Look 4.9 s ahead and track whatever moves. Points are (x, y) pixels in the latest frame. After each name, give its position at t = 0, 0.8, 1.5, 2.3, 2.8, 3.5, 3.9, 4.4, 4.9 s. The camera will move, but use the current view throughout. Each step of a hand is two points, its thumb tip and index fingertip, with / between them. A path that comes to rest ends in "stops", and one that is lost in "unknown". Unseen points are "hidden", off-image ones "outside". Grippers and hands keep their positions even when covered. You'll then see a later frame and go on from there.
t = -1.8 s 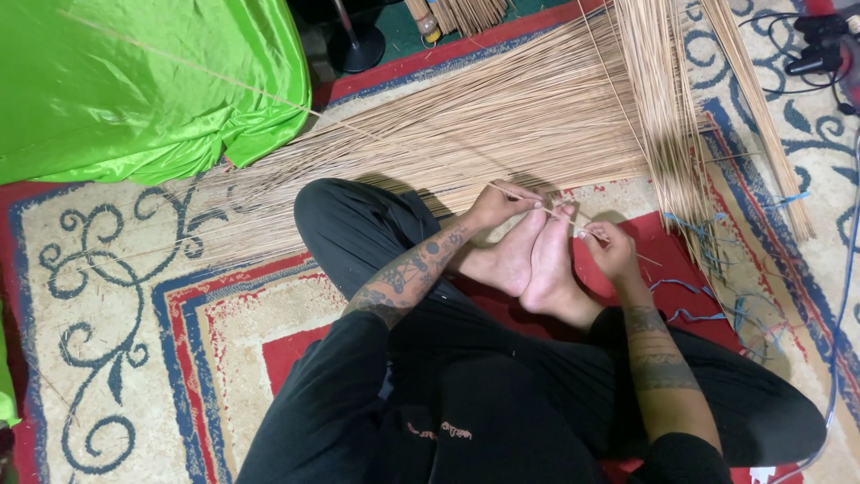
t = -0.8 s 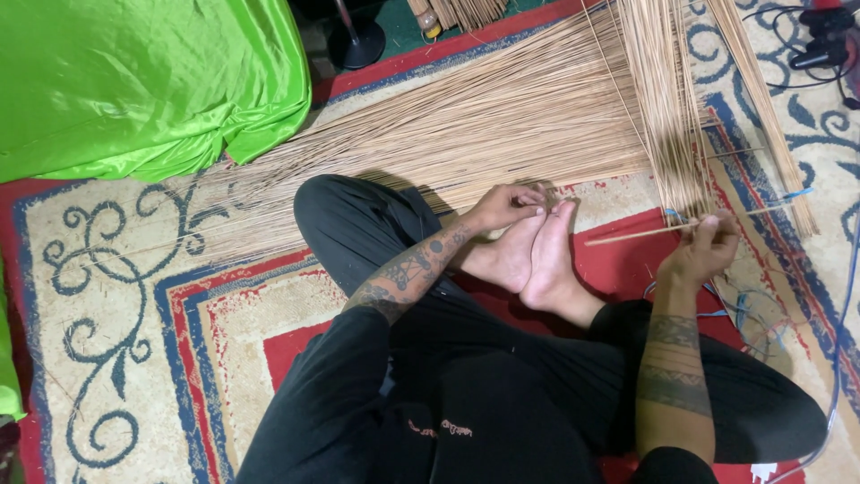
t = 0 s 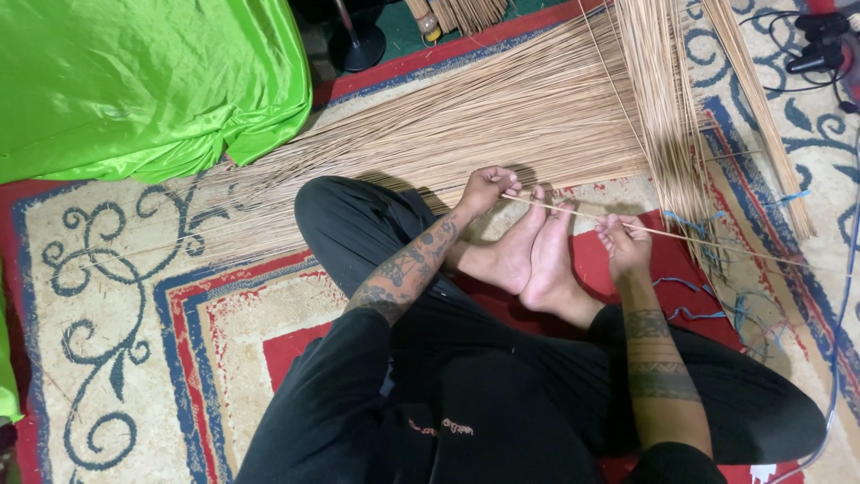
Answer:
thin tan reed stick: (672, 235) (646, 230) (640, 218) (600, 206) (600, 204) (597, 203) (596, 201) (585, 195) (553, 183)
left hand: (517, 177)/(518, 174) (481, 146)/(486, 136) (453, 130)/(456, 132) (483, 137)/(481, 146) (473, 137)/(474, 138) (468, 138)/(469, 136) (480, 142)/(485, 136) (478, 134)/(479, 140) (483, 135)/(480, 147)
right hand: (611, 215)/(614, 217) (624, 213)/(613, 207) (641, 210)/(634, 205) (631, 209)/(621, 206) (631, 207)/(619, 205) (634, 209)/(622, 207) (645, 205)/(625, 207) (656, 206)/(638, 207) (638, 204)/(624, 206)

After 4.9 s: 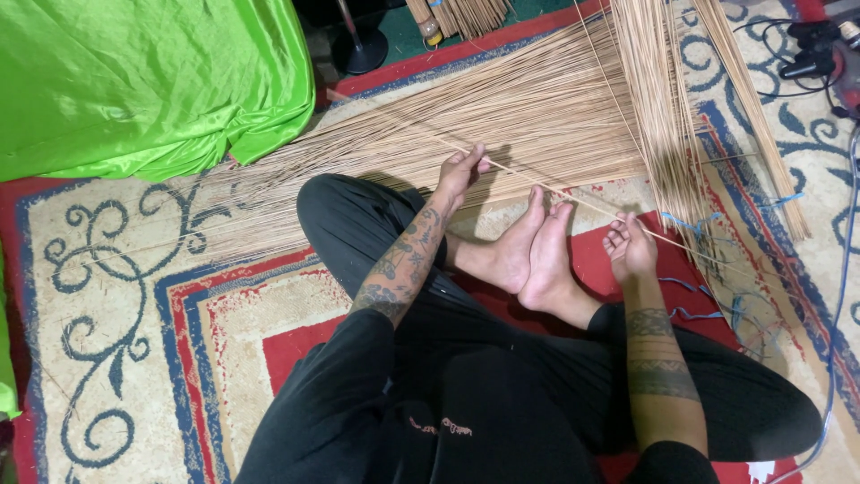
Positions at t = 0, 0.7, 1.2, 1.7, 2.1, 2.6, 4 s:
thin tan reed stick: (551, 191) (539, 187) (549, 174) (590, 204) (649, 216) (671, 237) hidden
bundle of tan reed sticks: (653, 94) (653, 94) (653, 94) (653, 94) (653, 94) hidden (566, 196)
left hand: (482, 144)/(479, 155) (507, 167)/(514, 157) (461, 137)/(464, 142) (387, 156)/(357, 154) (552, 198)/(545, 191) (633, 251)/(630, 227) (587, 226)/(579, 221)
right hand: (635, 213)/(621, 214) (619, 213)/(606, 211) (651, 212)/(632, 212) (708, 225)/(690, 229) (682, 225)/(679, 217) (689, 206)/(664, 216) (563, 257)/(578, 239)

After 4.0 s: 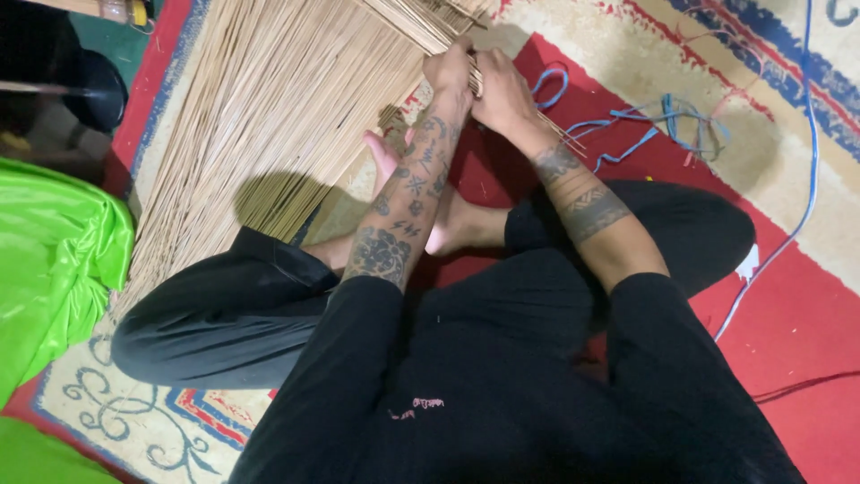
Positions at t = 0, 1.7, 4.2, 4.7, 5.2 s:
bundle of tan reed sticks: (417, 21) outside outside outside outside
left hand: (473, 40)/(465, 35) (397, 1)/outside (514, 25)/outside (489, 60)/(466, 29) (433, 172)/(387, 145)

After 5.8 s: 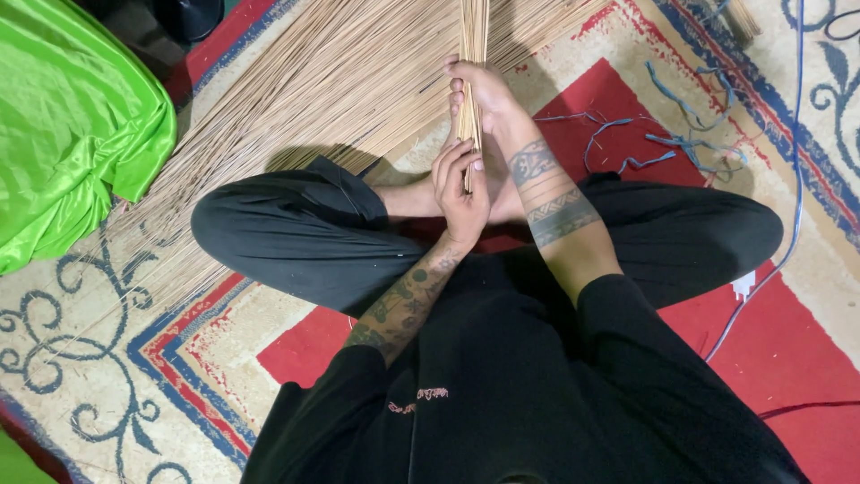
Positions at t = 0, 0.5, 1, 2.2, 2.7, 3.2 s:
bundle of tan reed sticks: (474, 27) (462, 55) (466, 76) (453, 27) (484, 26) (495, 24)
left hand: (475, 163)/(479, 156) (476, 154)/(485, 143) (480, 173)/(496, 134) (532, 190)/(486, 116) (532, 210)/(512, 153) (499, 170)/(479, 118)
right hand: (444, 74)/(442, 66) (439, 75)/(443, 94) (447, 45)/(448, 70) (427, 80)/(434, 93) (454, 93)/(455, 81) (478, 81)/(486, 93)

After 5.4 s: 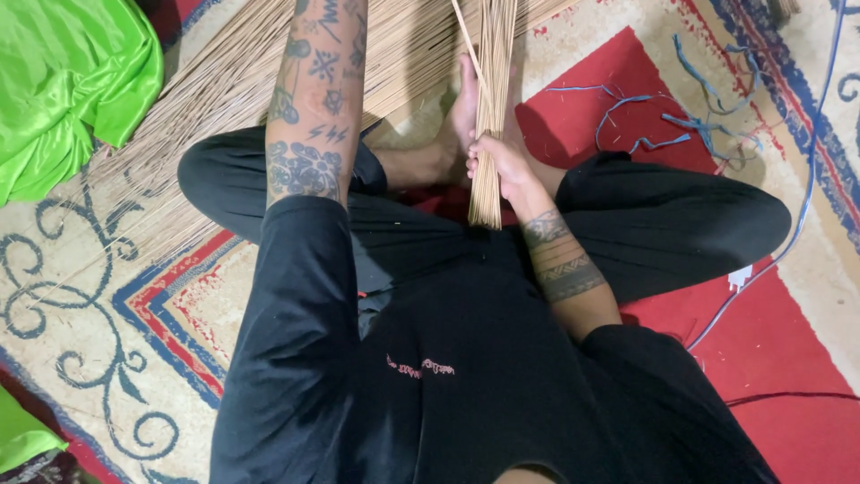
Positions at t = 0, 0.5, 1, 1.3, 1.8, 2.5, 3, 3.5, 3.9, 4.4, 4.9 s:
bundle of tan reed sticks: (497, 40) (489, 93) (490, 69) (493, 23) (494, 51) (504, 4) outside (626, 15) outside outside outside
right hand: (468, 148)/(470, 137) (477, 128)/(466, 135) (470, 139)/(463, 137) (459, 160)/(462, 152) (475, 162)/(475, 146) (494, 99)/(493, 79) (626, 59)/(648, 35) (612, 68)/(656, 46) (602, 63)/(676, 18) (536, 56)/(549, 27) (525, 70)/(517, 66)

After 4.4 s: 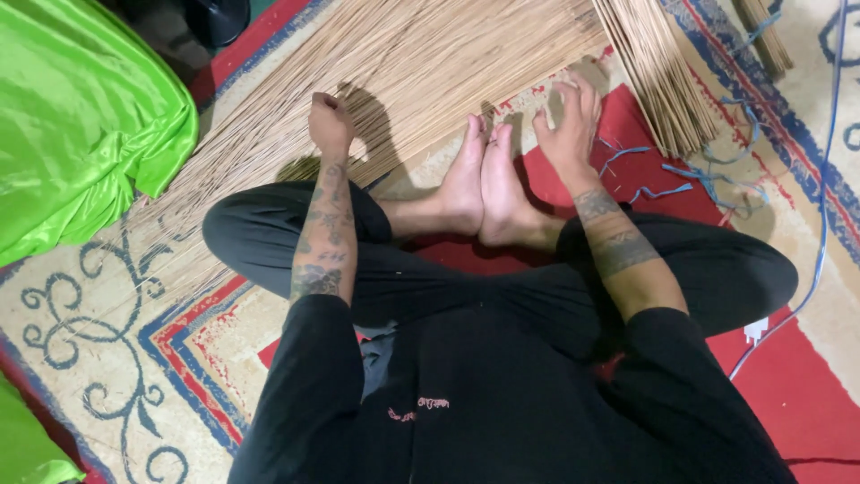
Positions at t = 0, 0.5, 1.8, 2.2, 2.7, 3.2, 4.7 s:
thin tan reed stick: hidden (548, 109) (606, 143) (614, 120) (590, 131) (559, 119) (503, 111)
left hand: (339, 106)/(339, 105) (485, 136)/(494, 121) (493, 162)/(496, 163) (419, 103)/(426, 94) (406, 75)/(413, 68) (333, 80)/(329, 71) (439, 82)/(446, 76)
right hand: (542, 112)/(553, 87) (532, 125)/(525, 121) (501, 138)/(495, 135) (631, 99)/(615, 96) (542, 110)/(529, 109) (571, 108)/(556, 107) (538, 104)/(528, 106)

